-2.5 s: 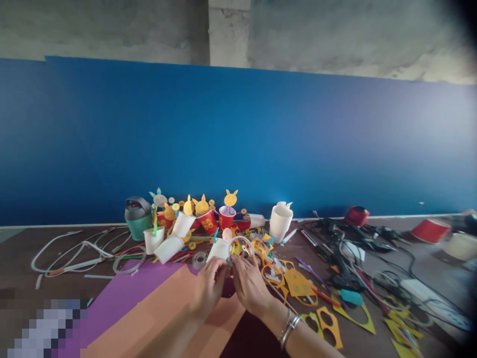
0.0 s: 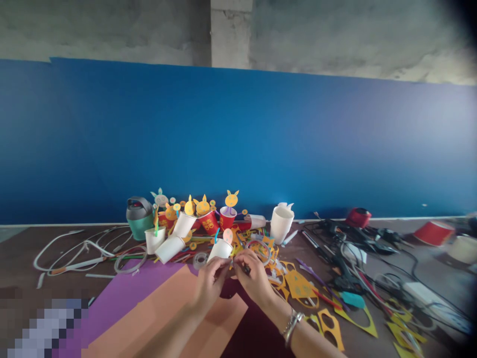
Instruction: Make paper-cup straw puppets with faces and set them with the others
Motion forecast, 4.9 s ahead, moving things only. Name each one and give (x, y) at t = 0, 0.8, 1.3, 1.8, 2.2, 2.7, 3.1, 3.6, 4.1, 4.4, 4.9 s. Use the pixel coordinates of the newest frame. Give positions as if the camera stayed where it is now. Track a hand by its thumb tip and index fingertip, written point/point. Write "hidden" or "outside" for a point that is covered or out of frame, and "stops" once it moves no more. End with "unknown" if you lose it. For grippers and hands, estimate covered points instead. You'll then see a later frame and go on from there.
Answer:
left hand: (229, 266)/(233, 265) (228, 267)/(232, 269) (228, 263)/(226, 249) (230, 263)/(226, 249) (230, 263)/(226, 251) (229, 263)/(224, 249) (230, 265)/(224, 247) (230, 263)/(222, 246) (228, 265)/(222, 246) stops
right hand: (237, 264)/(234, 268) (238, 257)/(237, 265) (233, 261)/(232, 264) (233, 262)/(231, 265) (236, 264)/(230, 264) (235, 262)/(231, 256) (234, 260)/(234, 267) (236, 257)/(233, 260) (235, 265)/(229, 267) (235, 266)/(228, 268) (235, 267)/(230, 273)

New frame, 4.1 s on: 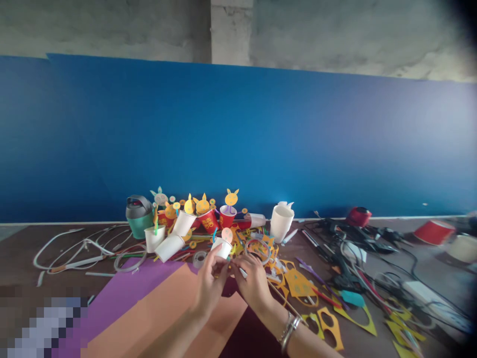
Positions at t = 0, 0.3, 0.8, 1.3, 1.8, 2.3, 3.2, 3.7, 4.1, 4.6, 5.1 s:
right hand: (235, 264)/(228, 266) (234, 265)/(227, 267) (234, 265)/(229, 271) (235, 265)/(230, 272) (233, 263)/(227, 266) (232, 264)/(229, 266) (233, 264)/(230, 268) (235, 264)/(230, 266) (234, 264)/(228, 269) (235, 264)/(228, 267) (240, 255)/(238, 262)

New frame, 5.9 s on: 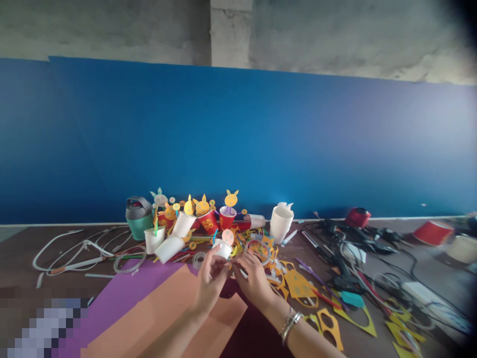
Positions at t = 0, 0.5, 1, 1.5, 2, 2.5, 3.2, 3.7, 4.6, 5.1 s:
left hand: (228, 265)/(222, 247) (225, 264)/(221, 248) (230, 267)/(226, 251) (229, 265)/(223, 249) (227, 264)/(221, 248) (227, 264)/(223, 248) (235, 272)/(235, 260) (228, 263)/(219, 242) (233, 273)/(230, 253) (233, 270)/(228, 251)
right hand: (235, 265)/(229, 266) (233, 269)/(226, 270) (234, 267)/(231, 261) (233, 268)/(235, 262) (232, 271)/(231, 274) (234, 259)/(230, 257) (236, 258)/(236, 264) (234, 272)/(238, 274) (237, 281)/(237, 282) (237, 278)/(235, 280)

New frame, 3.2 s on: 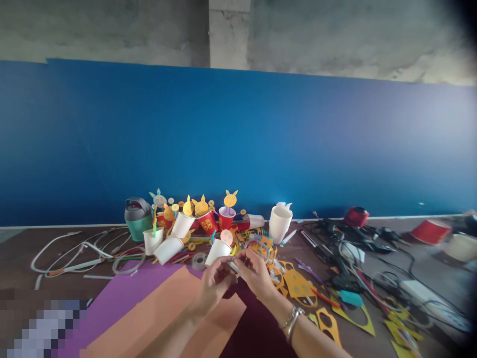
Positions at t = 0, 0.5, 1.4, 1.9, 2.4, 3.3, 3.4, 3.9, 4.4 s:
left hand: (234, 272)/(234, 260) (227, 263)/(218, 243) (232, 273)/(229, 253) (232, 270)/(227, 251) (230, 264)/(228, 273) (232, 267)/(229, 274) (232, 267)/(229, 275) (227, 262)/(226, 271) (229, 265)/(228, 275)
right hand: (234, 259)/(235, 264) (233, 272)/(237, 275) (236, 281)/(236, 282) (236, 278)/(234, 281) (230, 271)/(229, 272) (236, 272)/(233, 275) (236, 272)/(233, 275) (234, 265)/(230, 269) (232, 266)/(229, 272)

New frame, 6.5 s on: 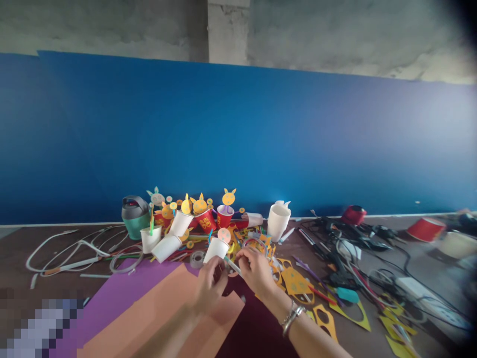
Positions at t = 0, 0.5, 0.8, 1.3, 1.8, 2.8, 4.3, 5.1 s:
white paper-cup puppet with peach face: (216, 251) (216, 251) (216, 251) (218, 251) (237, 263) (237, 264) (237, 268) (239, 276)
small teal paper cutout: (237, 256) (231, 256) (233, 256) (248, 246) (258, 232) (257, 233) (258, 236) (238, 230)
left hand: (229, 269)/(225, 275) (228, 275)/(226, 278) (226, 269)/(227, 267) (218, 261)/(211, 243) (233, 278)/(228, 250) (234, 279)/(228, 252) (237, 283)/(229, 252) (238, 282)/(236, 252)
right hand: (244, 258)/(236, 261) (236, 267)/(230, 265) (236, 258)/(235, 261) (249, 241)/(252, 242) (261, 231)/(260, 228) (258, 235)/(256, 228) (252, 239)/(253, 244) (247, 242)/(245, 243)

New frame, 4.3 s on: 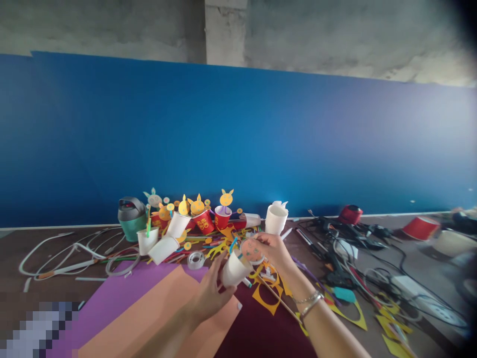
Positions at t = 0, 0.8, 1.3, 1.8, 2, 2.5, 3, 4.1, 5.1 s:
white paper-cup puppet with peach face: (235, 270) (236, 277) (209, 251) (216, 263) (221, 268) (222, 273) stops
thin white tape roll: (253, 255) (253, 255) (253, 255) (253, 255) (253, 255) (253, 255) (251, 249) (235, 248) (232, 253)
small teal paper cutout: (256, 237) (236, 231) hidden hidden hidden hidden hidden hidden hidden
left hand: (234, 285)/(227, 253) (235, 283)/(233, 253) (204, 252)/(189, 234) (214, 260)/(202, 237) (217, 264)/(215, 247) (226, 268)/(225, 263) (221, 263)/(222, 268) (222, 269)/(228, 256) (220, 265)/(221, 274)
right hand: (250, 239)/(250, 245) (244, 243)/(242, 244) (244, 262)/(241, 265) (228, 274)/(232, 275) (234, 271)/(235, 274) (233, 266)/(230, 270) (257, 260)/(256, 264) (238, 263)/(236, 263) (231, 268)/(230, 274)

